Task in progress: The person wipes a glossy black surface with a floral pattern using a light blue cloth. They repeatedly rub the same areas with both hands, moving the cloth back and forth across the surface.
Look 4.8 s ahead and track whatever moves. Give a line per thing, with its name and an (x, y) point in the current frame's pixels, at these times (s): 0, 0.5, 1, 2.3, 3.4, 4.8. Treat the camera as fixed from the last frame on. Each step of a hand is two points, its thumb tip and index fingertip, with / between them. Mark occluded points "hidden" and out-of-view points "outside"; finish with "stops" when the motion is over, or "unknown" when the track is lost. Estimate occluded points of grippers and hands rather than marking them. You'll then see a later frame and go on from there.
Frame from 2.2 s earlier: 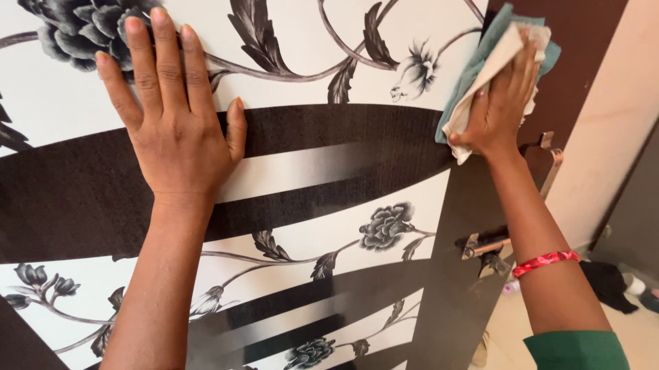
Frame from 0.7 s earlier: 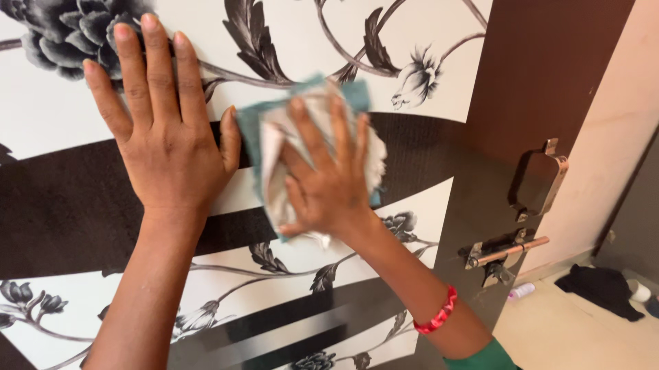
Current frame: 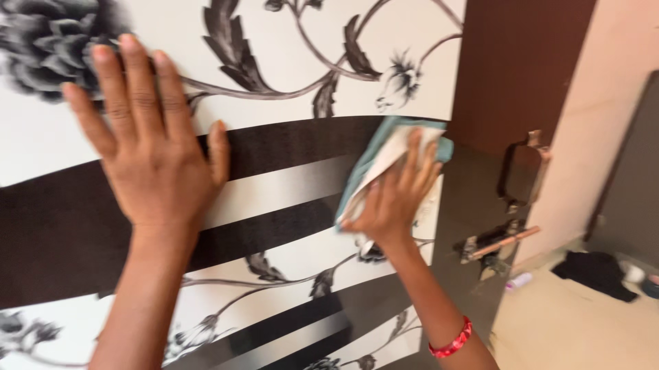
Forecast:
light blue and white cloth: (394, 180) (356, 85) (371, 189) (367, 152) (410, 105) (332, 57)
left hand: (214, 111)/(157, 55) (214, 116)/(156, 61) (218, 123)/(163, 68) (191, 145)/(155, 83) (201, 125)/(153, 65) (228, 125)/(145, 60)
right hand: (347, 201)/(387, 137) (322, 93)/(337, 33) (317, 220)/(384, 159) (321, 179)/(347, 118) (353, 126)/(414, 54) (299, 71)/(315, 4)

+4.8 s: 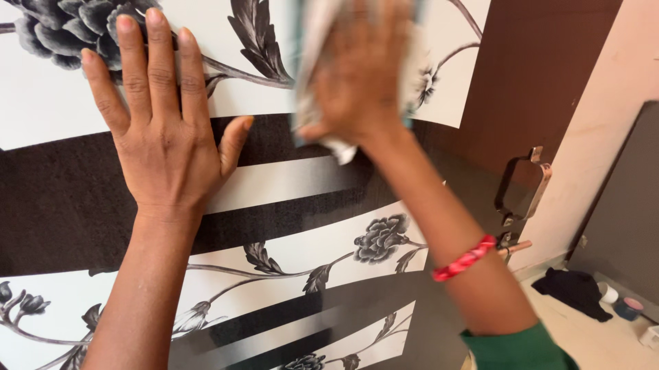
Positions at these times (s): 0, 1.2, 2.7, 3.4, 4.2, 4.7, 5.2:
light blue and white cloth: (355, 57) (476, 82) (325, 65) (433, 122) (252, 62) (250, 196) (435, 106)
left hand: (254, 111)/(178, 38) (236, 98)/(201, 28) (239, 117)/(148, 30) (195, 117)/(182, 62) (163, 123)/(76, 38) (145, 134)/(71, 46) (143, 107)/(116, 47)
right hand: (321, 68)/(344, 4) (422, 107)/(480, 32) (276, 70)/(307, 2) (383, 145)/(432, 79) (207, 67)/outside (213, 241)/(181, 201) (387, 132)/(439, 69)

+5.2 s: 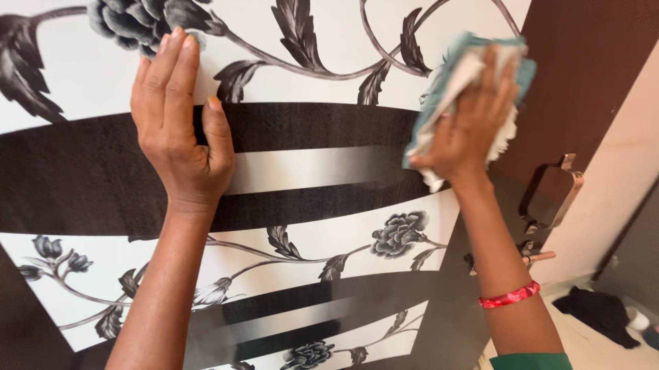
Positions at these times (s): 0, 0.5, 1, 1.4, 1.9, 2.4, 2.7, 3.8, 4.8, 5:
light blue and white cloth: (470, 108) (347, 180) (367, 211) (463, 212) (309, 258) (270, 255) (223, 260) (113, 266) (144, 162) (279, 201)
left hand: (206, 97)/(191, 42) (210, 97)/(200, 46) (202, 94)/(212, 63) (207, 98)/(220, 69) (215, 112)/(218, 77) (261, 289)/(245, 235) (255, 265)/(229, 234) (183, 240)/(113, 222) (216, 153)/(150, 112) (321, 216)/(309, 168)
right hand: (419, 130)/(476, 72) (291, 235)/(330, 152) (321, 261)/(332, 186) (419, 239)/(470, 183) (254, 281)/(288, 224) (256, 274)/(277, 244) (312, 257)/(320, 216) (325, 258)/(340, 204) (334, 234)/(337, 205) (336, 237)/(337, 204)

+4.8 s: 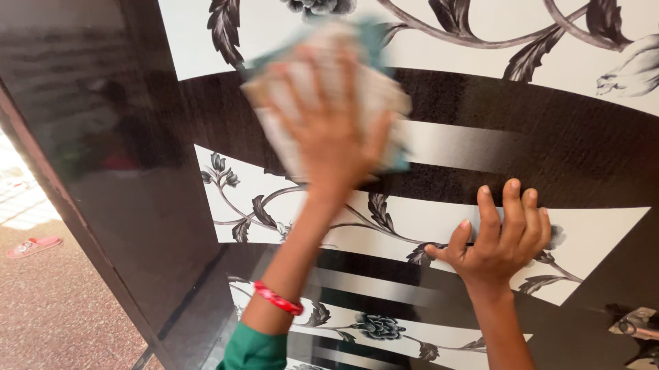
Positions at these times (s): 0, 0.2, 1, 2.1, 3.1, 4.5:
light blue and white cloth: (325, 105) (422, 168) hidden outside outside outside
left hand: (380, 109)/(342, 63) (461, 197)/(465, 143) unknown
right hand: (468, 221)/(484, 193) (469, 225)/(484, 191) (477, 218)/(526, 183) (573, 152)/(621, 93) (575, 158)/(630, 94) (597, 155)/(641, 97)

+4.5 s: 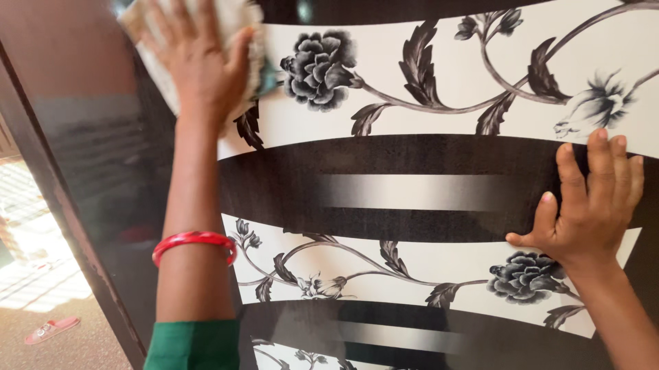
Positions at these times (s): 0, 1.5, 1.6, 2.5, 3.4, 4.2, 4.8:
light blue and white cloth: (201, 53) (402, 20) (416, 21) (559, 36) (310, 55) (555, 91) (475, 102)
left hand: (251, 31)/outside (493, 5)/outside unknown
right hand: (547, 197)/(566, 146) (566, 195)/(646, 145) (567, 196)/(642, 145) (574, 236)/outside (569, 228)/(657, 161) (568, 231)/outside (575, 194)/(623, 144)

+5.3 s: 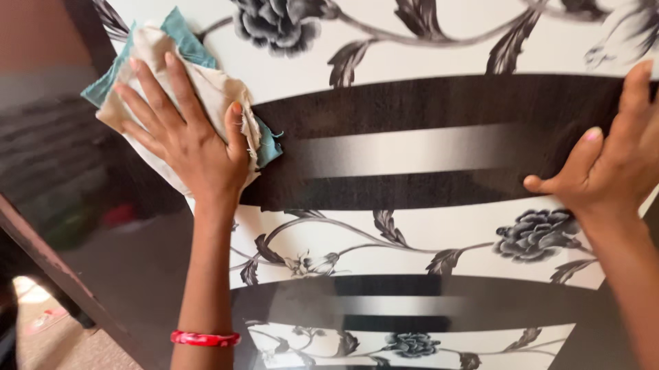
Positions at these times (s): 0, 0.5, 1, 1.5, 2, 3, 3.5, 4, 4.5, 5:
light blue and white cloth: (182, 106) (341, 94) (517, 98) (300, 90) (254, 99) (192, 99) (212, 104) (453, 159) (232, 110) (434, 102)
left hand: (237, 101)/(174, 63) (410, 103)/(362, 48) (573, 130)/(580, 56) (373, 93)/(329, 33) (315, 93)/(263, 44) (257, 88)/(195, 37) (278, 84)/(218, 37) (491, 205)/(522, 143) (299, 113)/(251, 56) (495, 134)/(462, 47)
right hand: (590, 139)/(639, 80) (579, 132)/(635, 62) (589, 130)/(641, 65) (585, 135)/(632, 70) (588, 127)/(636, 66) (590, 129)/(635, 66) (589, 128)/(634, 65) (598, 123)/(646, 58) (601, 121)/(644, 62) (609, 122)/(646, 52)

